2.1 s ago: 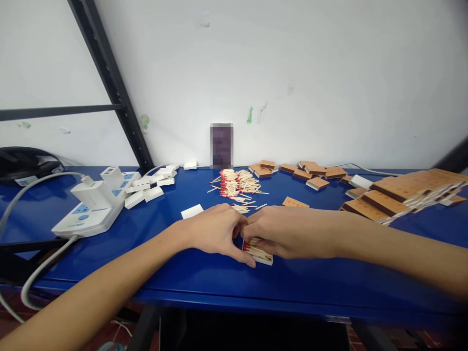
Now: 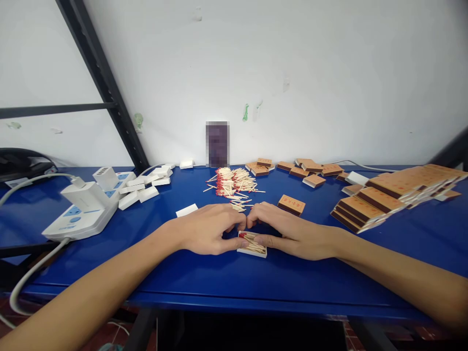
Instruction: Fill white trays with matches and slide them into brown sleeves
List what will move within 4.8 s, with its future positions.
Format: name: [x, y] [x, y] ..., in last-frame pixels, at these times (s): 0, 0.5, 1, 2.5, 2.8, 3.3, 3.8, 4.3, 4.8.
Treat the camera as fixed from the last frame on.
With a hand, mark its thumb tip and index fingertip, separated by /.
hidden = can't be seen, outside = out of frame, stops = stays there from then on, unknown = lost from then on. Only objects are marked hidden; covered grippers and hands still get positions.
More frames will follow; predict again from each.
white matchbox tray: [252, 245] [252, 244] [252, 245] [252, 249] [252, 249] [242, 245] stops
left hand: [251, 245]/[238, 236] [249, 246]/[236, 238] [245, 239]/[235, 237] [223, 208]/[223, 210] [229, 214]/[230, 215] [229, 213]/[228, 215] [228, 217]/[226, 220] [228, 216]/[227, 218] [227, 217]/[228, 211]
right hand: [256, 235]/[252, 236] [254, 238]/[253, 231] [250, 237]/[251, 234] [253, 216]/[249, 214] [250, 222]/[246, 223] [250, 255]/[247, 239] [251, 217]/[244, 217] [246, 232]/[248, 236] [247, 217]/[241, 213]

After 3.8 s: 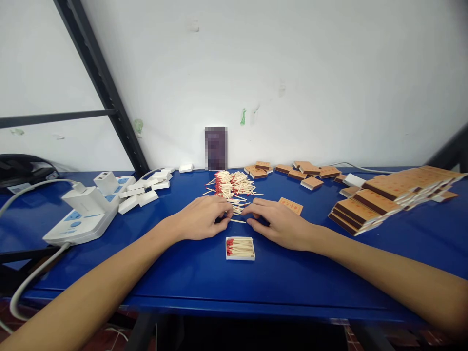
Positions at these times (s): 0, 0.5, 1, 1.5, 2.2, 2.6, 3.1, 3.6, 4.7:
left hand: [226, 220]/[225, 223] [226, 220]/[225, 222] [225, 220]/[226, 214] [225, 212]/[226, 213] [235, 217]/[230, 220] [226, 209]/[226, 211] [225, 210]/[223, 214] [230, 214]/[228, 218] [240, 224]/[233, 225]
right hand: [248, 220]/[242, 220] [244, 235]/[246, 239] [245, 220]/[239, 217] [246, 219]/[240, 219] [246, 220]/[245, 223] [245, 217]/[236, 217] [244, 221]/[238, 223] [246, 223]/[241, 221] [245, 224]/[248, 226]

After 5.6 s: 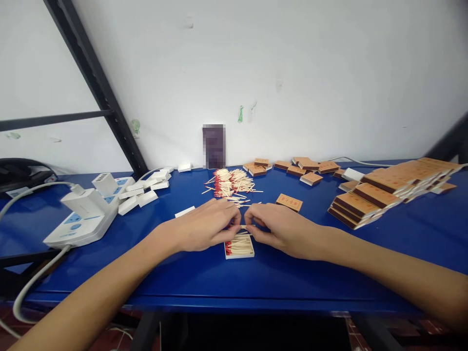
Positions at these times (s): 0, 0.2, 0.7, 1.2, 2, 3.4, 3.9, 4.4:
white matchbox tray: [239, 247] [239, 247] [239, 247] [239, 247] [239, 247] [241, 247] [242, 248] [227, 227]
small bunch of red-tipped matches: [242, 227] [243, 231] [240, 240] hidden hidden hidden hidden hidden
left hand: [239, 229]/[232, 231] [239, 235]/[234, 237] [240, 226]/[244, 224] [233, 219]/[230, 223] [236, 227]/[230, 225] [241, 265]/[229, 241] [239, 266]/[230, 241] [224, 238]/[220, 225]
right hand: [249, 229]/[253, 231] [249, 235]/[255, 236] [253, 234]/[255, 234] [255, 231]/[260, 235] [256, 219]/[261, 225] [248, 242]/[247, 243] [248, 238]/[249, 243] [269, 200]/[272, 200]

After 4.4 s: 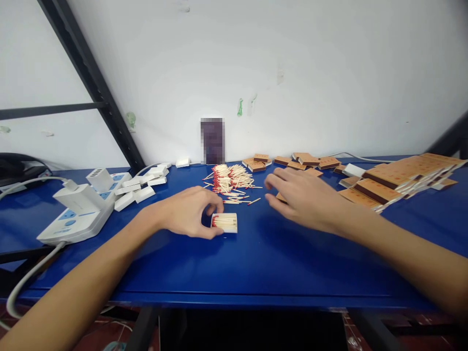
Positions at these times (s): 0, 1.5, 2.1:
brown matchbox sleeve: [282, 197] [257, 225] [247, 226]
left hand: [222, 234]/[217, 221] [232, 240]/[227, 225] [249, 246]/[242, 224]
right hand: [268, 196]/[271, 196] [256, 239]/[257, 222] [250, 240]/[247, 225]

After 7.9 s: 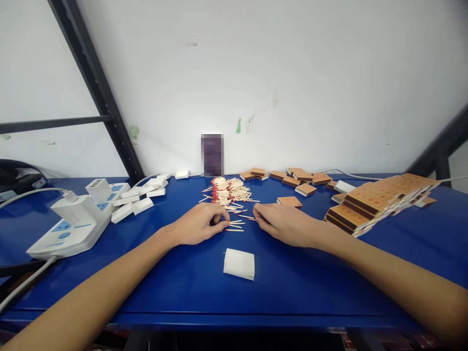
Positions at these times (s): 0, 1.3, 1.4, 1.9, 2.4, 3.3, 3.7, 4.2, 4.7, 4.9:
left hand: [229, 224]/[228, 227] [233, 229]/[231, 224] [228, 226]/[231, 220] [222, 218]/[227, 215] [223, 216]/[229, 214] [234, 204]/[232, 211] [216, 209]/[223, 207] [224, 214]/[226, 215] [236, 229]/[234, 223] [236, 228]/[235, 224]
right hand: [257, 218]/[263, 225] [250, 220]/[251, 227] [258, 224]/[253, 225] [252, 216]/[248, 215] [250, 212]/[251, 217] [239, 205]/[241, 205] [242, 218]/[238, 219] [242, 232]/[243, 226] [243, 227]/[243, 223] [243, 227]/[243, 226]

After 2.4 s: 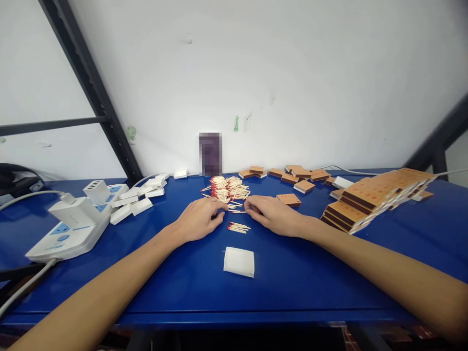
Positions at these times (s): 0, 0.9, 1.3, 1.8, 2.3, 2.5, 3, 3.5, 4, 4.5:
small bunch of red-tipped matches: [238, 227] [238, 227] [238, 227] [238, 227] [238, 224] [237, 224] [237, 223] [237, 223] [240, 223] [241, 255]
left hand: [222, 215]/[228, 212] [233, 202]/[231, 210] [215, 208]/[222, 206] [223, 213]/[225, 214] [236, 228]/[234, 222] [235, 226]/[234, 222] [239, 225]/[230, 226] [239, 224]/[230, 228] [237, 227]/[228, 232] [244, 261]/[235, 261]
right hand: [249, 210]/[250, 216] [238, 203]/[240, 204] [241, 216]/[237, 217] [242, 230]/[243, 224] [242, 225]/[243, 221] [242, 226]/[242, 225] [243, 225]/[243, 225] [243, 226]/[244, 226] [244, 229]/[245, 228] [246, 265]/[255, 262]

